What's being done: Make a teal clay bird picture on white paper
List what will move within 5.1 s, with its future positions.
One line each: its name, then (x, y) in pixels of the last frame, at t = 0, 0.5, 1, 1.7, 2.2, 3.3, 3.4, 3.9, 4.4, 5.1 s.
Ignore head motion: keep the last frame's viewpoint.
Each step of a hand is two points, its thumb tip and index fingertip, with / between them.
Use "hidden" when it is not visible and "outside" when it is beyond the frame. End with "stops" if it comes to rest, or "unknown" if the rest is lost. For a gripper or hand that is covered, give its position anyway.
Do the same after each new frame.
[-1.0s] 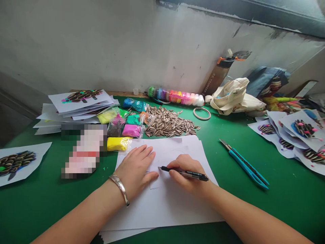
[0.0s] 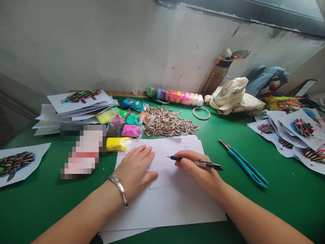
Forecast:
black pen: (196, 163) (189, 172) (190, 171) (200, 162) (199, 163) (200, 162) (201, 161) (204, 160) (198, 166) (197, 166)
right hand: (180, 160)/(175, 158) (173, 171)/(169, 170) (175, 170)/(171, 172) (185, 164)/(182, 168) (186, 165)/(184, 168) (187, 164)/(184, 168) (188, 163)/(186, 167) (190, 162)/(189, 167) (186, 167)/(182, 170) (183, 168)/(180, 171)

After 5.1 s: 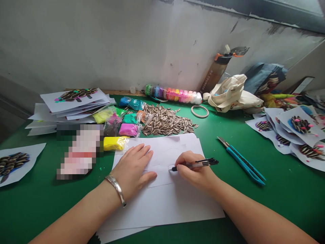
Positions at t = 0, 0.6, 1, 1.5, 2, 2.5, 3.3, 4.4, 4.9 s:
black pen: (195, 165) (196, 165) (195, 165) (197, 162) (207, 164) (206, 165) (207, 164) (208, 164) (211, 159)
right hand: (181, 167)/(178, 170) (182, 166)/(179, 170) (181, 168)/(178, 171) (183, 164)/(180, 168) (191, 164)/(188, 167) (189, 164)/(186, 166) (189, 163)/(187, 167) (190, 165)/(187, 170) (192, 153)/(187, 152)

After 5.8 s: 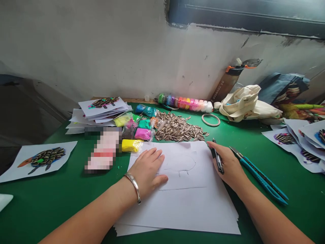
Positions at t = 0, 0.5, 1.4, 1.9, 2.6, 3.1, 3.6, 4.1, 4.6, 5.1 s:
black pen: (217, 156) (228, 160) stops
teal clay in plastic packet: (149, 112) (149, 112) (149, 112) (149, 112) (149, 112) (149, 112) (150, 112) (152, 113) (173, 165) (181, 164)
left hand: (165, 177)/(166, 158) (165, 176)/(165, 158) (165, 175)/(165, 157) (163, 165)/(164, 154) (162, 163)/(165, 164) (161, 165)/(162, 166) (160, 165)/(163, 164) (155, 157)/(162, 158) (173, 160)/(172, 154) (185, 159)/(176, 158)
right hand: (217, 158)/(208, 143) (221, 156)/(210, 140) (215, 145)/(211, 139) (214, 145)/(210, 140) (217, 145)/(211, 142) (162, 115)/(164, 114) unknown

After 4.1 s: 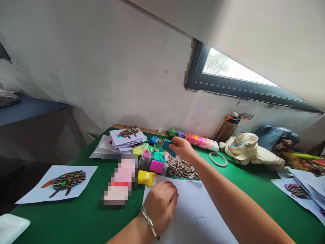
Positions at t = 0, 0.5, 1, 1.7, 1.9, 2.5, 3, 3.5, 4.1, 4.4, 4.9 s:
teal clay in plastic packet: (169, 146) (194, 207) (202, 207) (199, 213) (200, 215) (200, 223) (197, 215) (197, 215) (196, 211) stops
left hand: (175, 193)/(181, 196) (198, 199)/(191, 193) (208, 199)/(196, 197) (206, 206)/(196, 210) (208, 206)/(197, 211) (210, 207)/(198, 216) (204, 201)/(191, 211) (205, 202)/(192, 209) (203, 200)/(193, 206) (204, 202)/(192, 207) (201, 200)/(194, 207)
right hand: (169, 145)/(170, 145) (199, 189)/(195, 197) (210, 190)/(214, 208) (208, 196)/(212, 220) (208, 198)/(213, 222) (211, 202)/(213, 229) (210, 207)/(215, 230) (213, 208)/(213, 225) (210, 211)/(208, 221) (208, 213)/(211, 223) (207, 210)/(213, 223)

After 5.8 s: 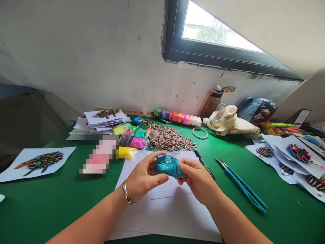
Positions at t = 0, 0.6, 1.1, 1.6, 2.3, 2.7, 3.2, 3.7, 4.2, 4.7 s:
teal clay in plastic packet: (168, 166) (168, 170) (169, 171) (166, 171) (167, 173) (165, 175) (167, 176) (166, 177) (165, 178) (164, 179)
left hand: (171, 178)/(167, 155) (169, 175)/(165, 171) (170, 173)/(165, 172) (168, 171)/(160, 170) (170, 169)/(162, 170) (168, 165)/(162, 168) (171, 174)/(164, 173) (171, 172)/(165, 173) (170, 169)/(164, 174) (169, 165)/(162, 174)
right hand: (178, 162)/(177, 171) (175, 166)/(174, 177) (174, 166)/(172, 178) (173, 169)/(174, 183) (173, 171)/(174, 183) (171, 172)/(169, 183) (172, 172)/(171, 180) (171, 173)/(168, 184) (171, 176)/(173, 188) (170, 178)/(173, 189)

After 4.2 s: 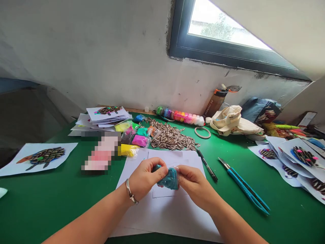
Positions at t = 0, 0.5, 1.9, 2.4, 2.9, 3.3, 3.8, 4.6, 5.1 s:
left hand: (173, 168)/(166, 173) (172, 164)/(164, 173) (168, 173)/(170, 177) (168, 172)/(169, 177) (170, 169)/(168, 175) (170, 166)/(166, 173) (169, 165)/(165, 171) (171, 167)/(166, 171) (169, 164)/(165, 170)
right hand: (173, 175)/(175, 187) (173, 177)/(175, 188) (172, 176)/(167, 174) (169, 179)/(165, 175) (171, 175)/(168, 174) (172, 174)/(167, 174) (172, 172)/(168, 175) (172, 183)/(171, 177) (172, 185)/(170, 176)

